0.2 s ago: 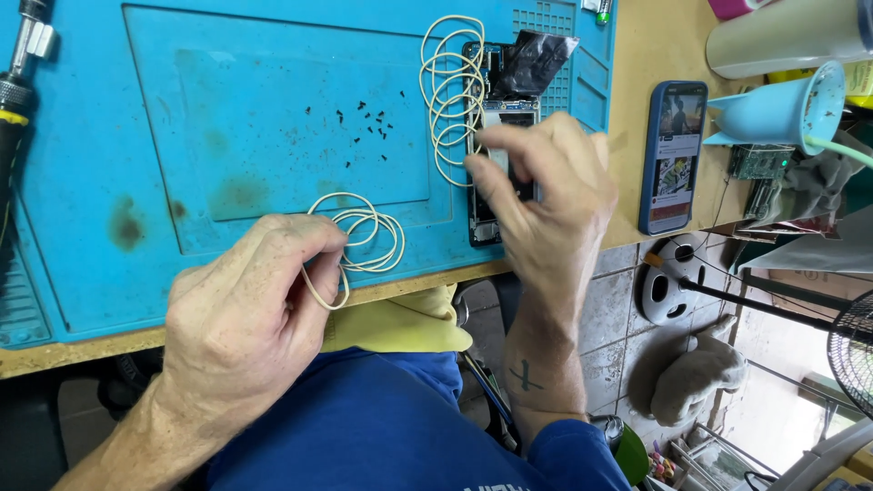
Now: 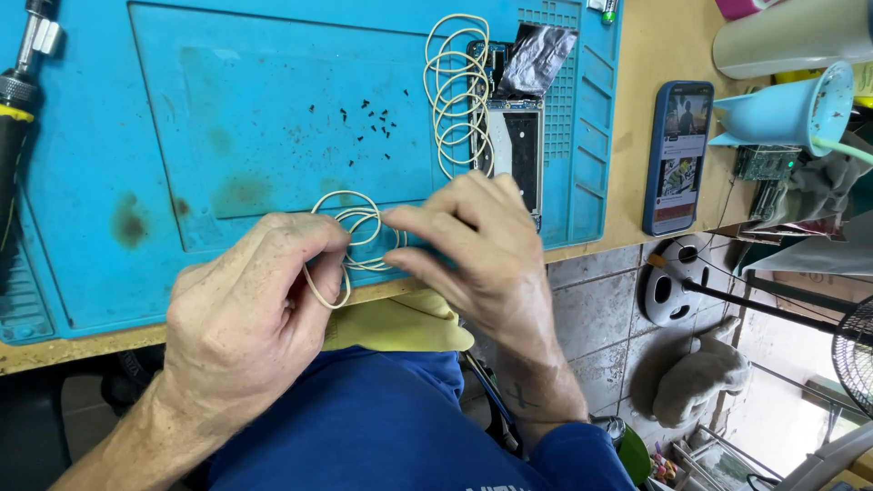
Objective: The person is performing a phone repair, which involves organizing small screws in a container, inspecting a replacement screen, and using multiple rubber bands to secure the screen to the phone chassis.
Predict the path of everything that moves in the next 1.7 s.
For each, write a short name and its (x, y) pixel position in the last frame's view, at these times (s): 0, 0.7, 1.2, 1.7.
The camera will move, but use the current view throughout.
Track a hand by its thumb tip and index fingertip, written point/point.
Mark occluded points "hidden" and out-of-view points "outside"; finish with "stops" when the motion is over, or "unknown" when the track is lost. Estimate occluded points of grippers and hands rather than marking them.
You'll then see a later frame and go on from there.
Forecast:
beige rubber band: (345, 218) (456, 221) (468, 180) (471, 178)
beige rubber band: (326, 281) (324, 282) (324, 281) (350, 266)
right hand: (385, 251)/(388, 213) (481, 200)/(483, 197) (490, 163)/(494, 154) (357, 282)/(366, 271)

